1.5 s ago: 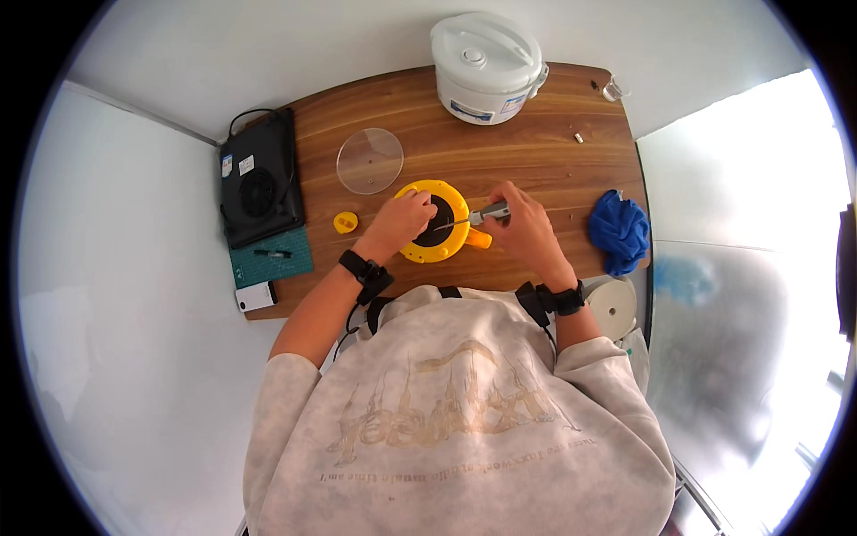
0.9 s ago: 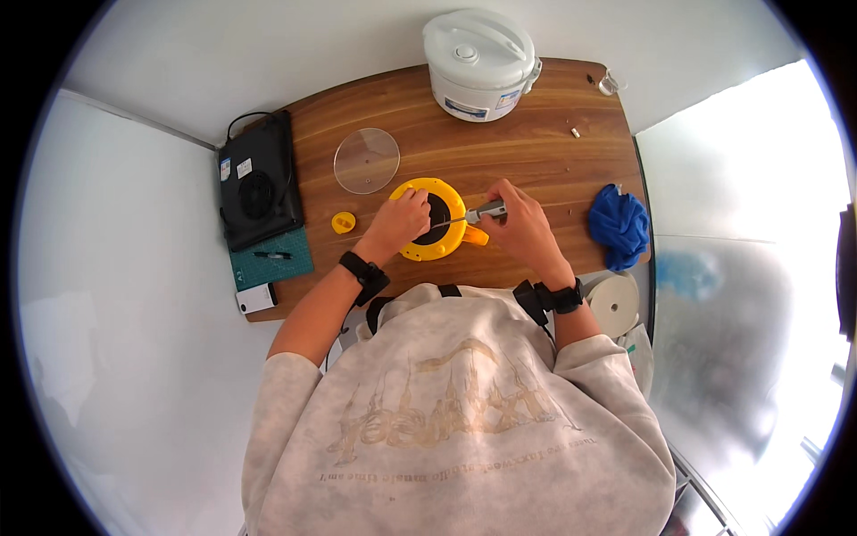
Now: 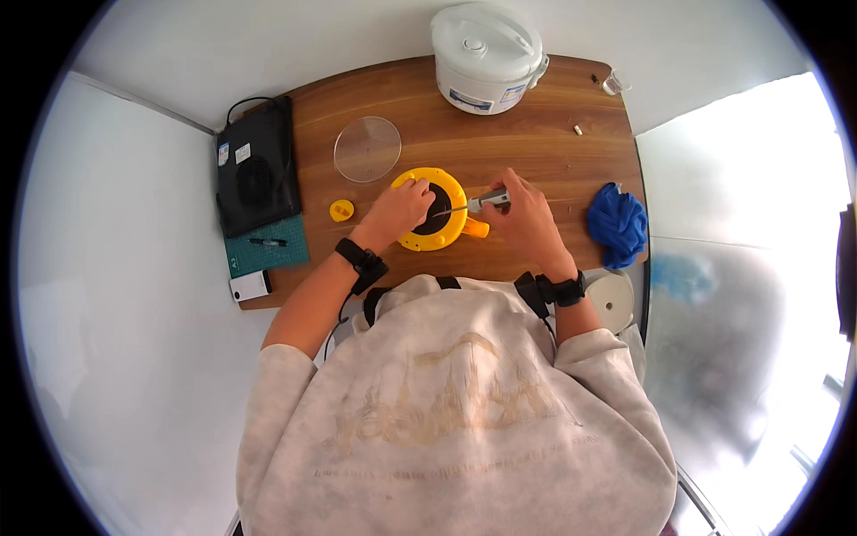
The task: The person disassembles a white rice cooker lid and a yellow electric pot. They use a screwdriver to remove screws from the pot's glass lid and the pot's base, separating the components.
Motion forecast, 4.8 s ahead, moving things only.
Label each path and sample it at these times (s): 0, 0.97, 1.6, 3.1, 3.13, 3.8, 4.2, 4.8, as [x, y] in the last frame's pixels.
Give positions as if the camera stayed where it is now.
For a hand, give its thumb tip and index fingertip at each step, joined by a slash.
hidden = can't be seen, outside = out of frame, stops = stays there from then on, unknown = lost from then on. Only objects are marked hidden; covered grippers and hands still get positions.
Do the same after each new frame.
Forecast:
grey-handled screwdriver: [478, 204] [477, 202] [478, 203] [438, 190] [438, 190] [424, 196] hidden hidden
right hand: [489, 205]/[498, 188] [488, 203]/[498, 187] [489, 205]/[499, 189] [423, 200]/[447, 179] [421, 200]/[445, 179] [426, 200]/[430, 183] [408, 204]/[413, 184] [419, 208]/[420, 186]

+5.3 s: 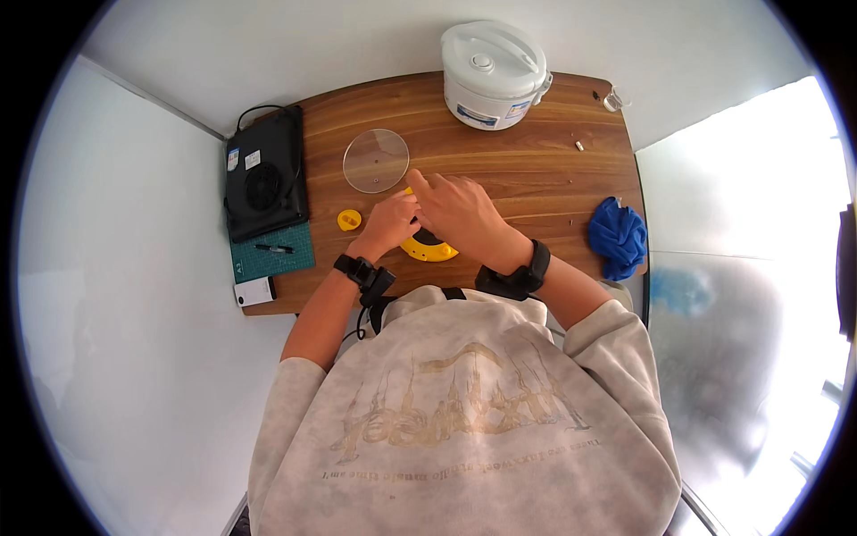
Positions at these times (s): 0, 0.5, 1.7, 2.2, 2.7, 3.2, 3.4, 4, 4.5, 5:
grey-handled screwdriver: hidden [424, 203] [426, 204] [428, 202] hidden hidden hidden [485, 215] [488, 216] [492, 215]
right hand: [422, 213]/[423, 195] [416, 205]/[428, 182] [423, 208]/[426, 186] [427, 211]/[429, 191] [431, 208]/[444, 192] [450, 225]/[433, 209] [466, 228]/[447, 217] [503, 225]/[498, 212] [502, 222]/[506, 206] [505, 221]/[511, 205]

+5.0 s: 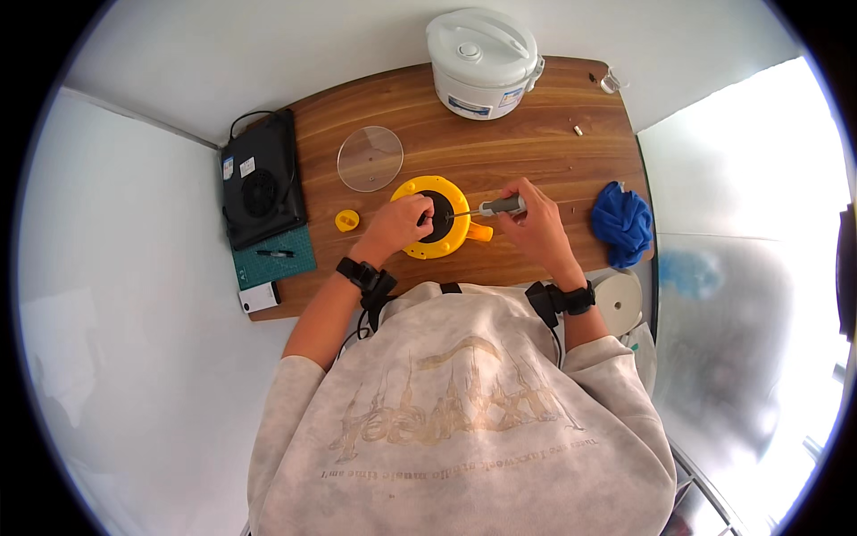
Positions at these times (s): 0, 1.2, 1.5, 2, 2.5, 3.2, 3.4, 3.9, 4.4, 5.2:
grey-handled screwdriver: [489, 209] [487, 209] [488, 209] [487, 209] [489, 210] [489, 220] [486, 216] [479, 218] [488, 223] [482, 227]
small metal washer: [427, 220] [402, 214] [387, 226] [367, 244] [352, 258] hidden hidden hidden hidden hidden
left hand: [428, 223]/[424, 217] [402, 218]/[400, 211] [355, 249]/[353, 243] [352, 259]/[351, 251] [344, 260]/[345, 249] [415, 231]/[420, 178] [415, 242]/[425, 178] [421, 255]/[425, 177] [421, 257]/[426, 179] [417, 245]/[432, 190]
right hand: [503, 214]/[508, 197] [503, 214]/[507, 196] [504, 211]/[508, 194] [506, 212]/[510, 195] [509, 212]/[513, 196] [506, 228]/[513, 211] [500, 226]/[504, 208] [481, 223]/[481, 212] [490, 231]/[498, 219] [482, 236]/[495, 228]

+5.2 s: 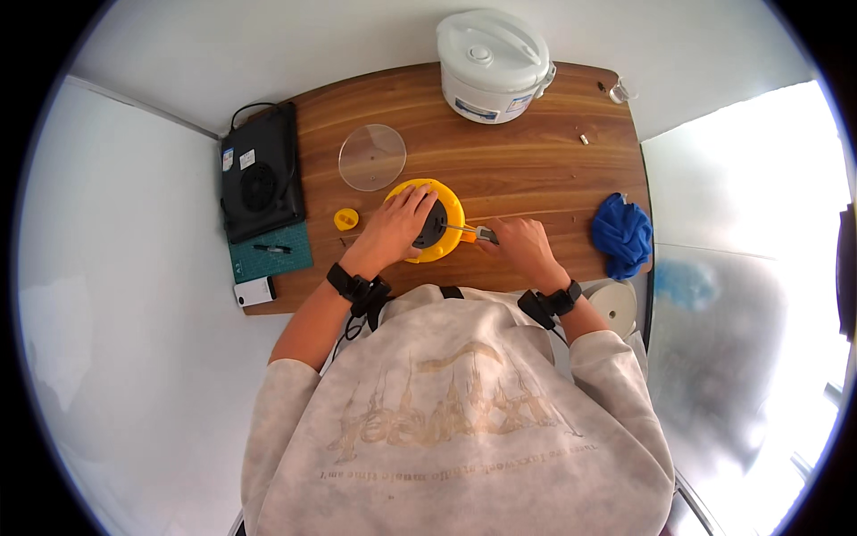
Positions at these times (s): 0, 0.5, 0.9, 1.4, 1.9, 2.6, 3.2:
grey-handled screwdriver: [482, 233] [471, 229] [459, 229] [473, 231] [499, 217] [469, 220] [475, 226]
round black base cover: [424, 221] [413, 218] [400, 220] [402, 223] [373, 201] [359, 259] [370, 257]
left hand: [416, 248]/[434, 193] [409, 246]/[429, 192] [387, 250]/[411, 196] [393, 254]/[416, 196] [377, 233]/[373, 168] [371, 280]/[348, 237] [374, 279]/[366, 237]
right hand: [481, 243]/[494, 235] [474, 238]/[489, 231] [470, 236]/[479, 229] [475, 246]/[490, 237] [504, 233]/[514, 221] [462, 241]/[468, 225] [465, 244]/[469, 247]

